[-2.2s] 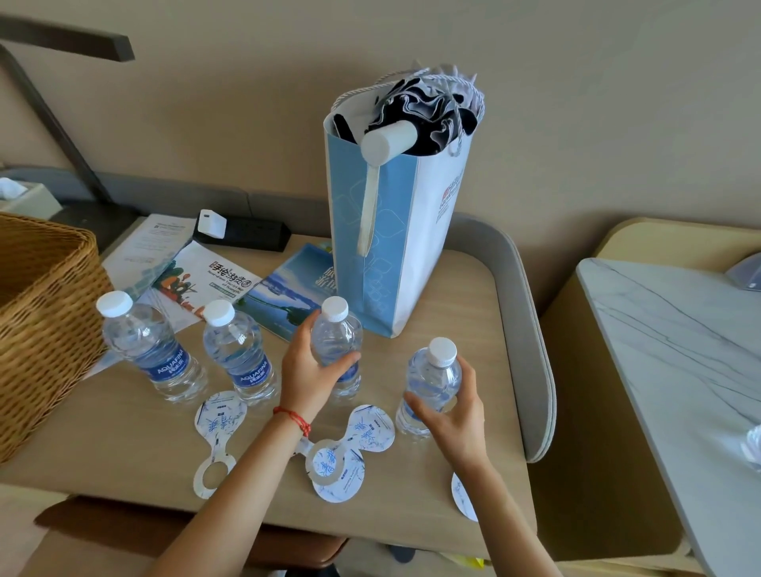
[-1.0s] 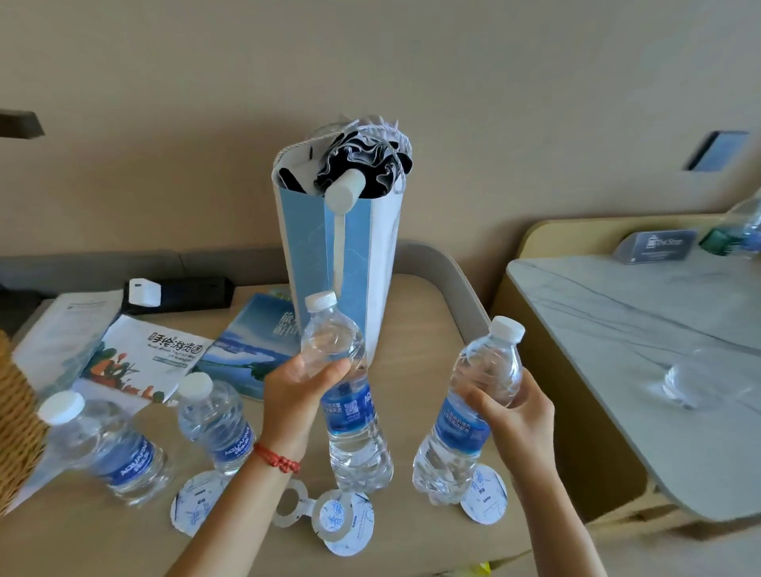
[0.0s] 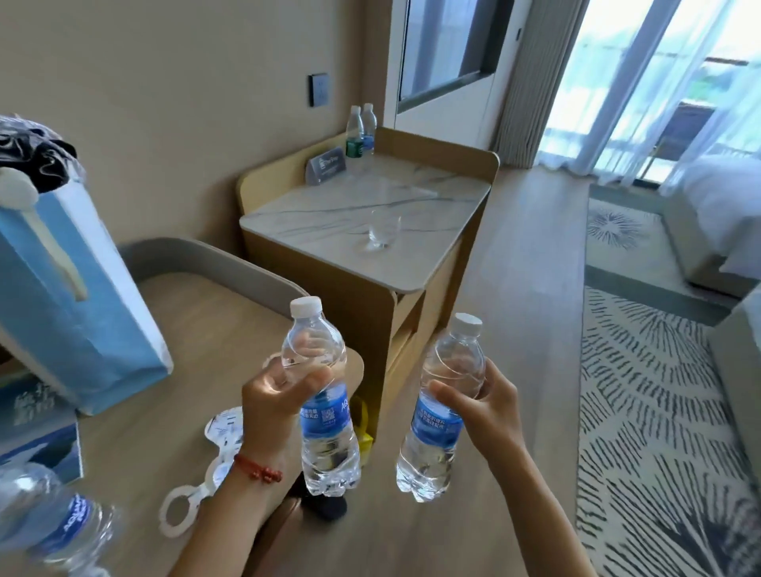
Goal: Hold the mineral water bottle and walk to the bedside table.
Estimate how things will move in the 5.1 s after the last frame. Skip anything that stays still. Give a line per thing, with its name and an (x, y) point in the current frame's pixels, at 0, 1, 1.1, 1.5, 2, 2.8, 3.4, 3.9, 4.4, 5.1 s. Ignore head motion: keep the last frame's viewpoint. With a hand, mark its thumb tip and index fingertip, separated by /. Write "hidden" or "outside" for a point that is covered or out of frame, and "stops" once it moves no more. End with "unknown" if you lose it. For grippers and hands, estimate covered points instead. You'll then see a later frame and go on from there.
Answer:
clear water bottle with blue label: (322, 402) (686, 459) (680, 437) (654, 319) (621, 253) (627, 178) (624, 152) (648, 141) (656, 135) (700, 140)
clear water bottle with blue label: (440, 413) outside outside outside (698, 271) (671, 191) (660, 158) (681, 143) (684, 140) (723, 146)
left hand: (329, 375)/(323, 363) (717, 436)/(673, 404) (709, 415)/(672, 388) (671, 308)/(658, 296) (634, 243)/(622, 236) (635, 168)/(624, 171) (630, 147)/(626, 146) (656, 133)/(647, 137) (666, 129)/(659, 132) (708, 136)/(707, 137)
right hand: (428, 385)/(445, 356) outside outside (758, 341)/outside (691, 260)/(701, 257) (667, 185)/(675, 182) (660, 152)/(664, 154) (681, 137)/(685, 140) (684, 135)/(690, 137) (724, 144)/(735, 143)

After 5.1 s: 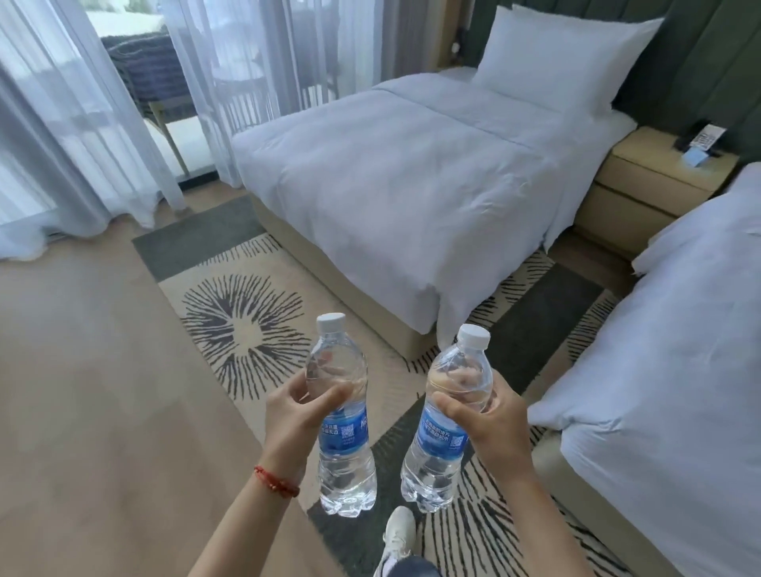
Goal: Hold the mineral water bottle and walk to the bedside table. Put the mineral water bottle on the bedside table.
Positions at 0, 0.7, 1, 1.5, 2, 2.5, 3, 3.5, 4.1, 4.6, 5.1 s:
clear water bottle with blue label: (341, 421) (518, 295) (551, 238) (568, 181) (628, 156) (653, 131) (670, 97) (697, 81) (691, 79) (675, 94) (664, 116)
clear water bottle with blue label: (446, 422) (614, 321) (621, 273) (626, 203) (688, 164) (702, 141) (712, 101) (733, 86) (726, 80) (706, 93) (694, 115)
left hand: (352, 392)/(341, 368) (541, 272)/(532, 264) (575, 210)/(567, 216) (591, 160)/(586, 163) (649, 135)/(642, 138) (672, 117)/(665, 117) (688, 84)/(681, 85) (713, 68)/(705, 72) (705, 69)/(699, 71) (687, 90)/(680, 87) (673, 114)/(666, 110)
right hand: (433, 401)/(451, 370) (615, 298)/(626, 299) (627, 251)/(639, 263) (632, 191)/(645, 194) (688, 150)/(704, 152) (699, 137)/(717, 129) (713, 90)/(720, 98) (734, 77)/(739, 83) (725, 72)/(731, 78) (698, 92)/(711, 91) (682, 118)/(698, 111)

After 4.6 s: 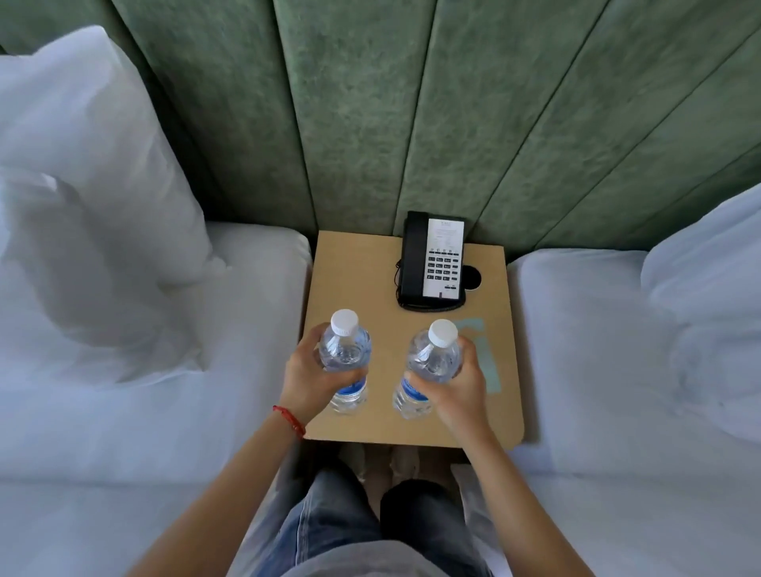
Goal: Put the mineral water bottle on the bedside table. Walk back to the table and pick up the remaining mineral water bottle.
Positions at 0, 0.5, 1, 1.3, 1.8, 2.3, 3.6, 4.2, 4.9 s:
clear water bottle with blue label: (346, 363) (353, 341) (355, 345) (357, 353) (361, 355) (361, 355) hidden hidden hidden
clear water bottle with blue label: (427, 369) (419, 342) (419, 344) (422, 354) (423, 361) (429, 364) hidden hidden hidden
left hand: (371, 370)/(343, 327) (372, 351)/(349, 319) (371, 359)/(350, 330) (371, 372)/(352, 336) (369, 374)/(344, 336) (370, 380)/(347, 361) outside unknown
right hand: (405, 374)/(435, 338) (399, 361)/(424, 326) (398, 362)/(426, 331) (400, 369)/(430, 339) (406, 376)/(434, 343) (429, 375)/(438, 347) outside unknown

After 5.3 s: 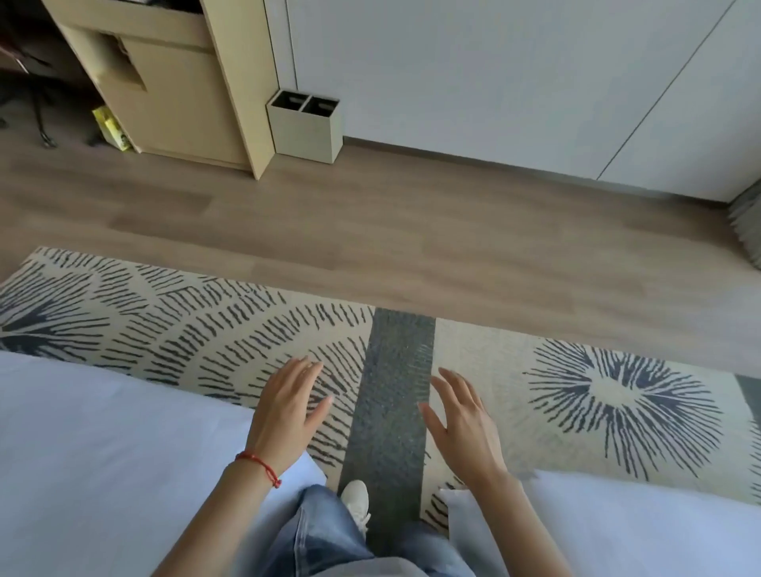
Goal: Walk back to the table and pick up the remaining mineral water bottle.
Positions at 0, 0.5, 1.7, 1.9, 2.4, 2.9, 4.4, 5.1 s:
left hand: (335, 382)/(318, 374) (281, 235)/(269, 255) outside outside outside outside outside outside
right hand: (421, 400)/(429, 375) (350, 238)/(354, 221) (5, 131)/(4, 126) outside outside outside outside outside

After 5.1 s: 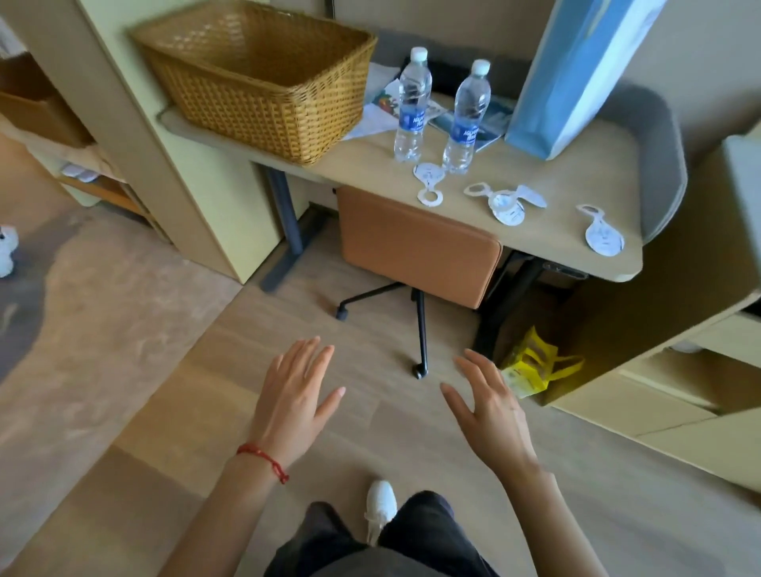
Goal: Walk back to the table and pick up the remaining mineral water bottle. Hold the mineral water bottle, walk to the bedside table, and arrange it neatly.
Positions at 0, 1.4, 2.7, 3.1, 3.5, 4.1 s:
clear water bottle with blue label: (413, 108) (413, 108) (404, 107) (402, 110) (437, 139) (528, 301)
clear water bottle with blue label: (466, 120) (466, 120) (468, 129) (469, 126) (489, 175) (563, 425)
left hand: (343, 384)/(326, 353) (413, 93)/(399, 76) (412, 68)/(411, 63) (409, 60)/(414, 60) (451, 93)/(460, 89) (572, 256)/(588, 278)
right hand: (441, 384)/(452, 357) (465, 109)/(489, 94) (465, 94)/(475, 88) (478, 84)/(485, 87) (507, 129)/(523, 140) (603, 404)/(643, 416)

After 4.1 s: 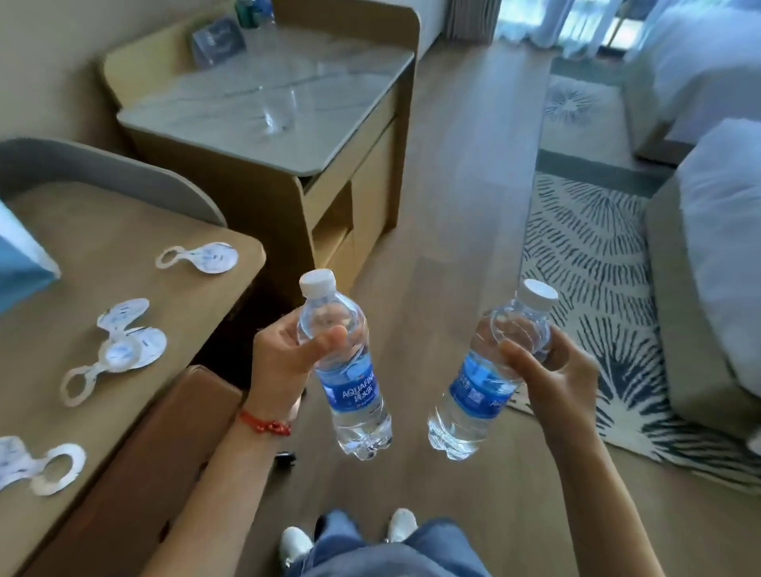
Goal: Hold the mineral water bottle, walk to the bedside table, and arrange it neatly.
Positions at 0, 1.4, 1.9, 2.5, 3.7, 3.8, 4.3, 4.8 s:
clear water bottle with blue label: (345, 371) (497, 116) (537, 66) (544, 8) outside outside outside outside
clear water bottle with blue label: (487, 375) (568, 134) (590, 80) (587, 21) outside outside outside outside
left hand: (346, 333)/(345, 314) (507, 97)/(502, 98) (543, 48)/(539, 52) outside outside outside outside outside
right hand: (496, 349)/(500, 323) (579, 110)/(580, 115) (595, 60)/(596, 65) (595, 4)/(596, 9) outside outside outside outside

